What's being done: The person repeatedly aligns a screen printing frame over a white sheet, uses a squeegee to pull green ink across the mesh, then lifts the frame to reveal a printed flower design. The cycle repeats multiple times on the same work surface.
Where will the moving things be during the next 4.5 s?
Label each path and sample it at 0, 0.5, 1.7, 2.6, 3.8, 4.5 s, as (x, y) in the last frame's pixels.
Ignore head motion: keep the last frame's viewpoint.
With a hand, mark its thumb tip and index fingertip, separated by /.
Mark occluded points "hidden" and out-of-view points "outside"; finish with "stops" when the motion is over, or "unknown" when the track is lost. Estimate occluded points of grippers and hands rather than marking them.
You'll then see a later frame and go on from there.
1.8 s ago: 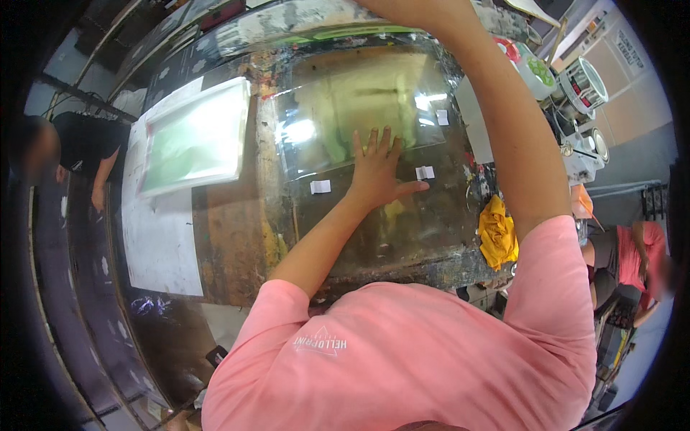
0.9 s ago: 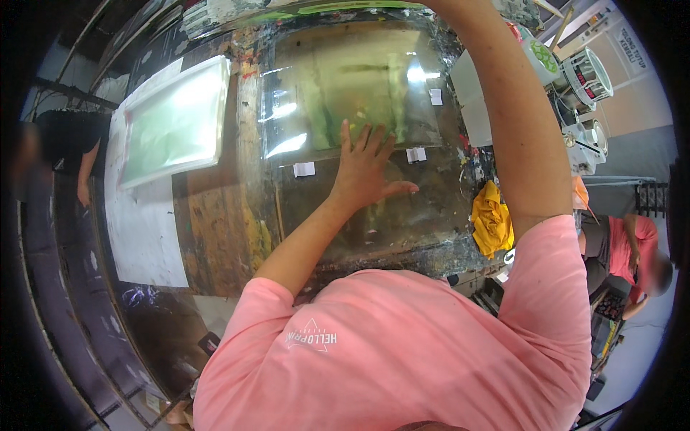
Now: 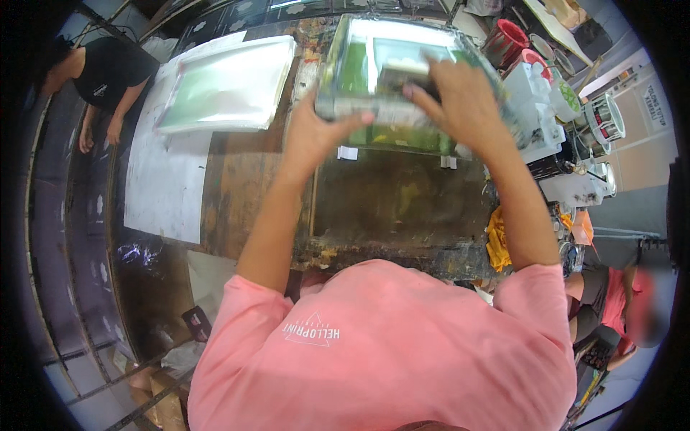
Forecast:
screen printing frame: (408, 73) (404, 98) (405, 90) (427, 23) (416, 26) (420, 22)
squeegee: (412, 75) (395, 145) (403, 136) outside (418, 10) (422, 2)
clear plastic sheet: (397, 136) hidden hidden (401, 106) (204, 105) (115, 178)
left hand: (370, 116)/(337, 84) (362, 182)/(329, 143) (366, 168)/(327, 130) (375, 150)/(339, 125) (208, 125)/(173, 120) (242, 101)/(244, 98)
right hand: (408, 90)/(425, 66) (396, 158)/(405, 143) (402, 143)/(420, 134) outside/(442, 6) (416, 7)/(442, 13) (417, 1)/(441, 7)

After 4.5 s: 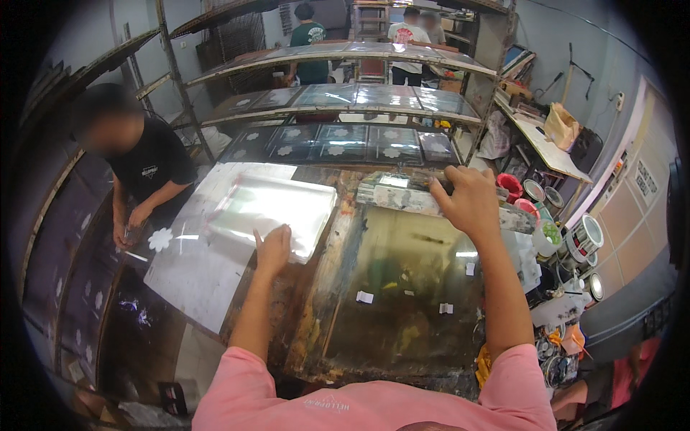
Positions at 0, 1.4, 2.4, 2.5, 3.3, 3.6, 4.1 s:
screen printing frame: (433, 198) (439, 186) (421, 246) stops
squeegee: (437, 181) hidden (417, 252) (414, 262) (413, 220) (416, 208) (409, 287)
clear plastic sheet: (270, 213) (410, 257) (408, 294) (408, 294) hidden hidden hidden
left hand: (288, 230)/(288, 227) (451, 328)/(441, 283) (384, 276)/(363, 246) (383, 286)/(363, 256) (374, 318)/(351, 274) (376, 316)/(350, 274) (377, 307)/(350, 270)
right hand: (433, 182)/(450, 184) (435, 158)/(451, 168) (417, 252)/(431, 234) (417, 263)/(427, 250) (413, 226)/(421, 220) (415, 214)/(422, 208) (411, 291)/(424, 282)

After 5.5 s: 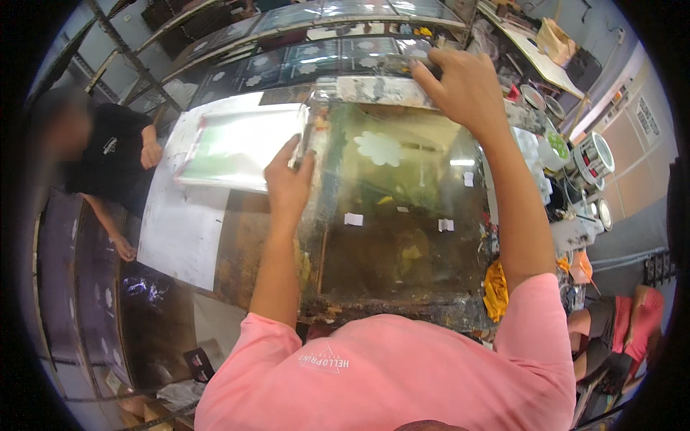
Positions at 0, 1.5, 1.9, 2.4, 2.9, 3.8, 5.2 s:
screen printing frame: (415, 91) (419, 100) (404, 87) (414, 80) (417, 91) (409, 135) (404, 163)
squeegee: (412, 67) (417, 80) (410, 64) hidden hidden (409, 131) (394, 126)
clear plastic sheet: (377, 149) (54, 288) (54, 288) hidden hidden hidden hidden
clear plastic sheet: hidden (237, 149) (282, 147) (392, 165) (400, 175) (400, 193) (400, 193)
left hand: (309, 152)/(294, 138) (256, 166)/(257, 163) (328, 164)/(325, 164) (451, 242)/(436, 192) (458, 255)/(448, 203) (375, 173)/(346, 148) (368, 240)/(335, 197)
right hand: (415, 64)/(437, 65) (414, 81)/(433, 82) (414, 64)/(437, 70) (416, 46)/(438, 59) (414, 39)/(437, 49) (409, 134)/(429, 112) (396, 132)/(406, 126)

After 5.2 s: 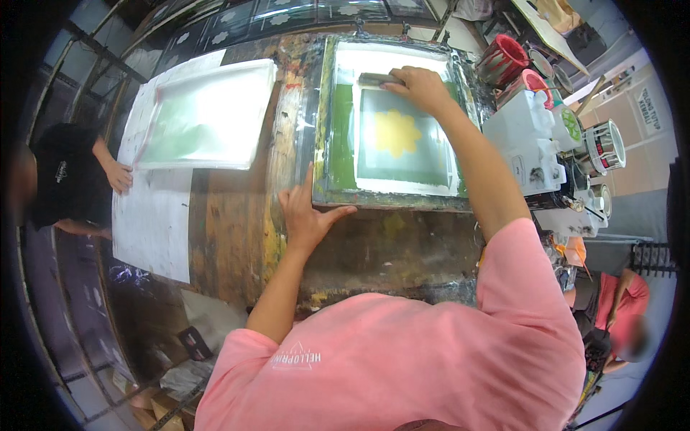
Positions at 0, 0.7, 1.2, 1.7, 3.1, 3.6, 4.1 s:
screen printing frame: (395, 124) (414, 106) (421, 47) (414, 47) (424, 50) (422, 43) (435, 47)
squeegee: (383, 80) (406, 110) (422, 9) (414, 11) (417, 17) (418, 3) hidden
clear plastic sheet: (392, 166) (392, 166) (398, 138) (373, 122) (98, 397) (98, 397) hidden
clear plastic sheet: hidden hidden hidden hidden (201, 122) (322, 132) (383, 132)
left hand: (353, 212)/(313, 164) (352, 149)/(290, 110) (353, 191)/(315, 159) (263, 133)/(248, 114) (221, 135)/(219, 132) (388, 174)/(370, 151) (441, 221)/(431, 161)
right hand: (385, 87)/(397, 79) (415, 117)/(434, 103) (429, 11)/(453, 25) (421, 10)/(446, 16) (424, 18)/(447, 25) (419, 5)/(441, 3) outside/(451, 14)

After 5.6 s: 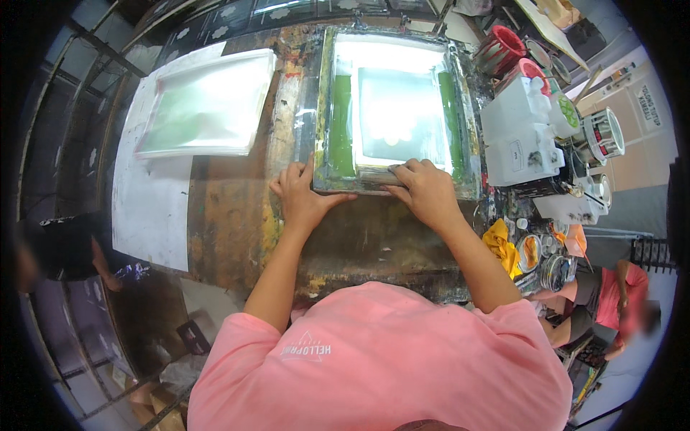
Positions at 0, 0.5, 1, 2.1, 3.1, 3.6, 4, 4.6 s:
screen printing frame: (395, 113) (395, 112) (396, 108) (414, 28) (390, 25) (394, 21) (390, 23) (410, 25)
squeegee: (386, 175) (384, 71) (387, 116) outside outside outside outside hidden
clear plastic sheet: hidden hidden hidden (392, 122) (177, 134) (153, 155) stops
clear plastic sheet: hidden hidden hidden hidden hidden hidden (205, 107) (344, 114)
left hand: (351, 199)/(316, 160) (353, 200)/(313, 152) (353, 196)/(312, 150) (361, 166)/(324, 136) (172, 166)/(141, 172) (232, 130)/(219, 107) (225, 127)/(219, 117) (402, 176)/(378, 133)
right hand: (386, 186)/(399, 173) (383, 77)/(395, 71) (390, 126)/(403, 117) outside/(445, 11) outside outside outside outside/(447, 5)

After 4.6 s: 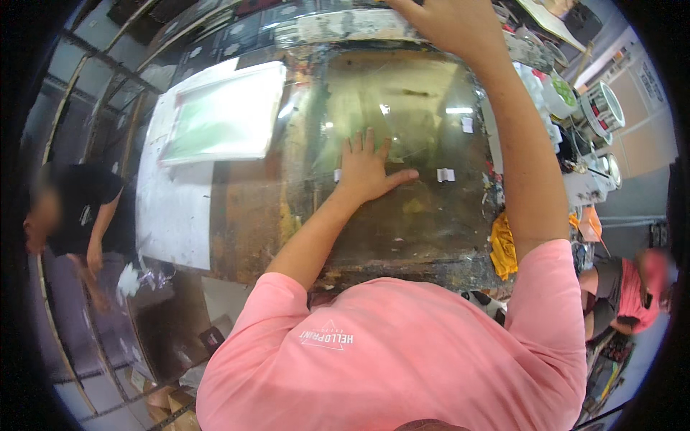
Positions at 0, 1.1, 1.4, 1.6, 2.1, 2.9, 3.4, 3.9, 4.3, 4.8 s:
screen printing frame: (394, 27) (384, 33) (386, 70) (389, 103) (397, 112) (395, 112) (403, 65) (401, 28) (392, 21) (405, 31)
squeegee: hidden hidden (404, 63) (399, 143) (388, 110) (396, 148) (393, 43) outside outside (397, 5)
clear plastic sheet: (350, 116) (381, 124) (392, 131) (392, 131) (392, 131) (392, 131) (392, 131) (396, 120) (379, 101) (225, 124)
left hand: (410, 171)/(385, 133) (441, 196)/(433, 149) (369, 118)/(336, 88) (371, 183)/(324, 145) (364, 199)/(329, 160) (366, 195)/(323, 154) (361, 136)/(302, 97) (372, 166)/(336, 144) (313, 103)/(316, 88) (182, 159)/(175, 154)
right hand: outside/(424, 4) outside/(413, 2) (398, 69)/(424, 29) (405, 153)/(410, 141) (393, 120)/(400, 108) (400, 152)/(414, 138) (402, 43)/(423, 38) outside/(425, 4) outside/(423, 2) (399, 8)/(422, 9)

